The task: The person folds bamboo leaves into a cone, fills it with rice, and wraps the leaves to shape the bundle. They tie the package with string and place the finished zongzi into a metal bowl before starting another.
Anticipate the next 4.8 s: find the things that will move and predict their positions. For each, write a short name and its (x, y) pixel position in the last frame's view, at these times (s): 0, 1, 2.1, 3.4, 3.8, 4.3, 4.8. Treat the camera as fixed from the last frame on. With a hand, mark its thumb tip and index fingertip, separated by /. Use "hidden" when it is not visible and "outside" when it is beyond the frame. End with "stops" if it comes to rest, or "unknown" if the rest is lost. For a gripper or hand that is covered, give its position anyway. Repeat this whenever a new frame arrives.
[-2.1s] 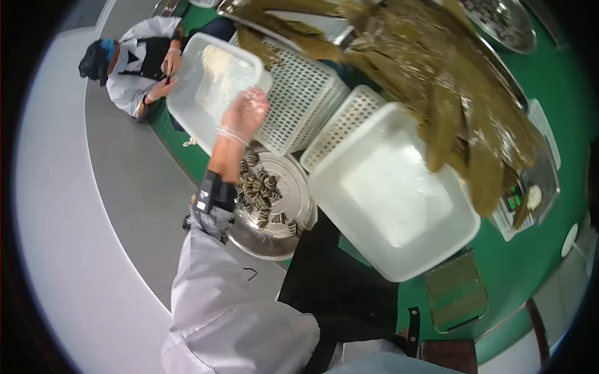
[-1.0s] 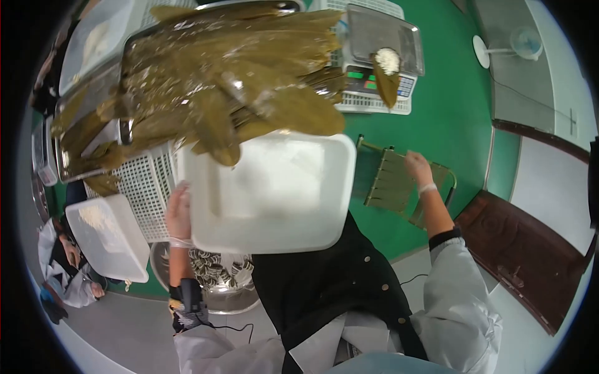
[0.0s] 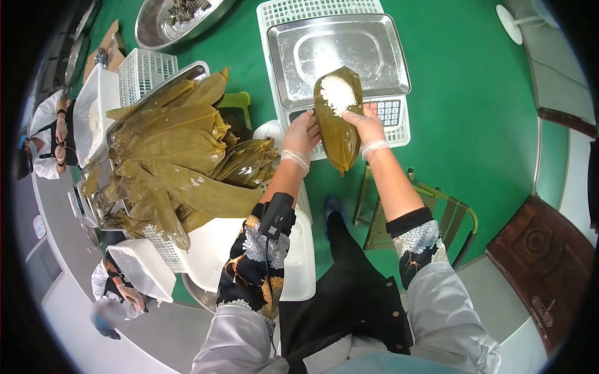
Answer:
rice-filled bamboo leaf wrap (zongzi): (338, 112) (340, 194) (290, 237) (285, 250) (287, 255) (289, 256) (285, 252)
left hand: (304, 114)/(311, 111) (291, 186)/(320, 177) outside outside outside outside outside
right hand: (345, 113)/(346, 105) (357, 235)/(354, 215) outside outside outside outside outside

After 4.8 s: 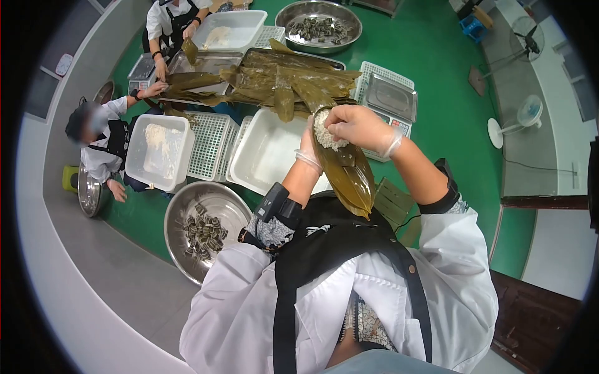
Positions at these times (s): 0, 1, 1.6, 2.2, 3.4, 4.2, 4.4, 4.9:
rice-filled bamboo leaf wrap (zongzi): (341, 157) (337, 154) (339, 154) (336, 150) (327, 114) (342, 111) stops
left hand: (312, 113)/(338, 112) (315, 113)/(336, 111) (327, 117)/(348, 114) (327, 119)/(350, 119) (321, 100)/(337, 97) (337, 104)/(345, 102) (335, 106)/(343, 104) (331, 110)/(339, 108)
right hand: (331, 126)/(331, 129) (350, 117)/(341, 108) (353, 164)/(339, 156) (350, 165)/(344, 157) (334, 97)/(340, 96) (349, 112)/(351, 93) (347, 112)/(349, 94) (343, 115)/(345, 99)

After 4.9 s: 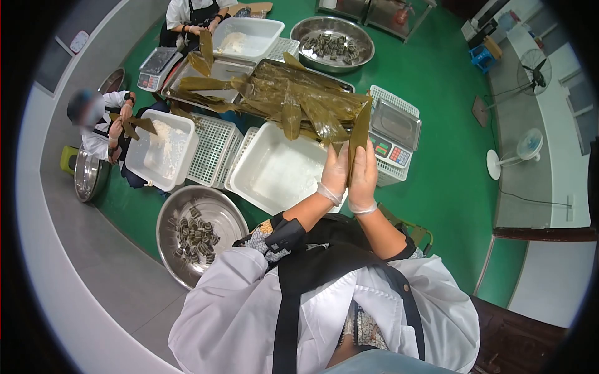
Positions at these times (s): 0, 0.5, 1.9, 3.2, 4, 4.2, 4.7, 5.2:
rice-filled bamboo leaf wrap (zongzi): (356, 145) (359, 142) (356, 143) (358, 146) (349, 151) (346, 151) (346, 153) (344, 159)
left hand: (347, 142)/(354, 139) (350, 143)/(364, 140) (349, 145)/(347, 130) (353, 144)/(350, 139) (343, 135)/(351, 147) (338, 126)/(354, 139) (353, 137)/(354, 138) (352, 153)/(358, 154)
right hand: (359, 149)/(362, 132) (356, 153)/(369, 132) (359, 149)/(353, 138) (360, 149)/(353, 142) (361, 150)/(361, 141) (360, 161)/(356, 151) (354, 164)/(359, 158) (353, 170)/(364, 167)

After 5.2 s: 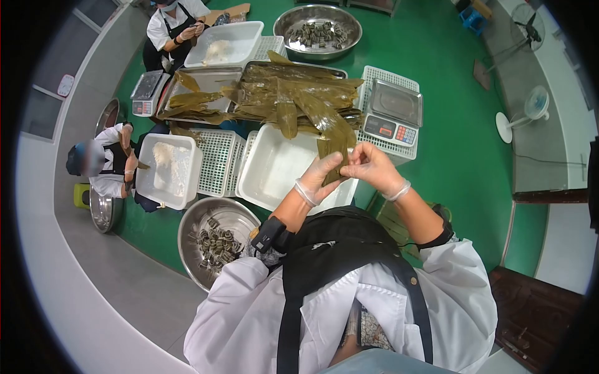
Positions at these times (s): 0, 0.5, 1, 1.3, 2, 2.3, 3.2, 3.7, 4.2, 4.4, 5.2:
rice-filled bamboo leaf wrap (zongzi): (332, 159) (322, 183) (293, 212) (291, 213) (321, 166) (311, 170) (326, 180) (320, 166) (335, 179) (313, 163) (327, 170)
white string: hidden hidden hidden hidden (345, 134) (352, 134) (343, 189) (346, 170) (335, 177) (324, 171) (328, 163)
left hand: (338, 153)/(347, 151) (332, 186)/(334, 180) (300, 210)/(298, 208) (298, 210)/(296, 208) (330, 174)/(336, 164) (320, 176)/(326, 170) (333, 183)/(339, 178) (327, 184)/(326, 170) (343, 204)/(343, 178) (319, 176)/(312, 158) (340, 164)/(335, 162)
right hand: (343, 169)/(356, 163) (333, 194)/(341, 185) (338, 165)/(336, 164) (347, 169)/(348, 170) (353, 118)/(351, 121) (378, 109)/(371, 109) (348, 168)/(336, 180) (369, 180)/(368, 176) (346, 172)/(344, 170) (352, 201)/(351, 198) (345, 184)/(343, 180)

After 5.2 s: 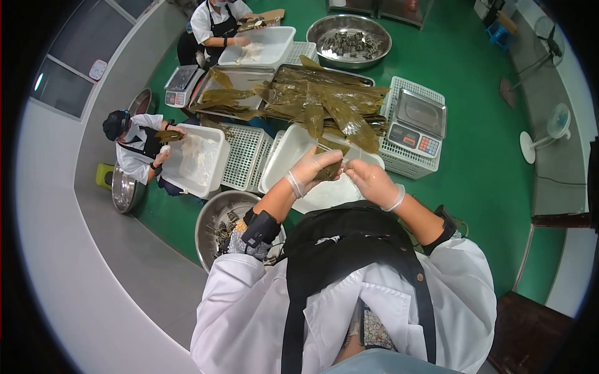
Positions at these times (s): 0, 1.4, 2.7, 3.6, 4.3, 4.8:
rice-filled bamboo leaf wrap (zongzi): (329, 159) (334, 151) (344, 155) (331, 150) stops
white string: (331, 152) (333, 150) (343, 155) (329, 150) (334, 147) (336, 147)
left hand: (341, 152)/(340, 153) (317, 142)/(326, 144) (318, 143)/(326, 143) (310, 143)/(331, 142) (338, 152)/(339, 148) (332, 145)/(337, 140)
right hand: (347, 175)/(346, 171) (347, 157)/(344, 157) (349, 144)/(347, 142) (324, 172)/(328, 150) (345, 165)/(351, 158) (342, 176)/(342, 176)

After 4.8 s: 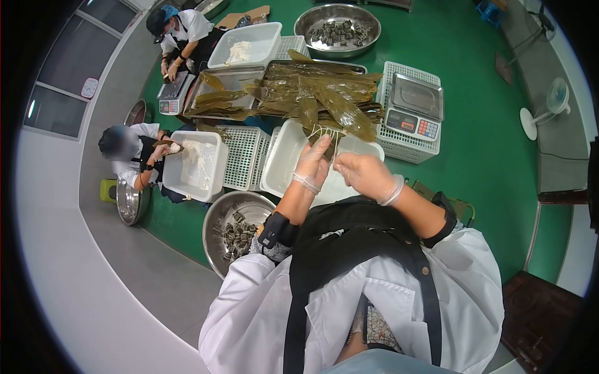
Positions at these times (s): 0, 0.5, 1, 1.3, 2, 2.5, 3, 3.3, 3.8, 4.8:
rice-filled bamboo leaf wrap (zongzi): (326, 142) (339, 151) (336, 153) (337, 149) (327, 147) (329, 163) (330, 173) (318, 182) (294, 187) (341, 175)
white string: (329, 138) (341, 148) (339, 151) (339, 152) (327, 147) (330, 162) (331, 174) (316, 181) (294, 188) (342, 176)
left hand: (325, 136)/(330, 131) (330, 147)/(348, 146) (339, 156)/(344, 152) (351, 161)/(350, 152) (341, 150)/(339, 148) (346, 165)/(342, 162) (347, 177)/(342, 176) (333, 188)/(329, 188) (307, 193)/(305, 192) (350, 172)/(345, 175)
right hand: (338, 168)/(338, 168) (339, 170)/(342, 179) (352, 151)/(357, 162) (354, 164)/(357, 163) (354, 162)/(350, 152) (358, 162)/(356, 163) (356, 185)/(356, 181) (335, 194)/(334, 190) (314, 206)/(309, 198) (357, 138)/(357, 133)

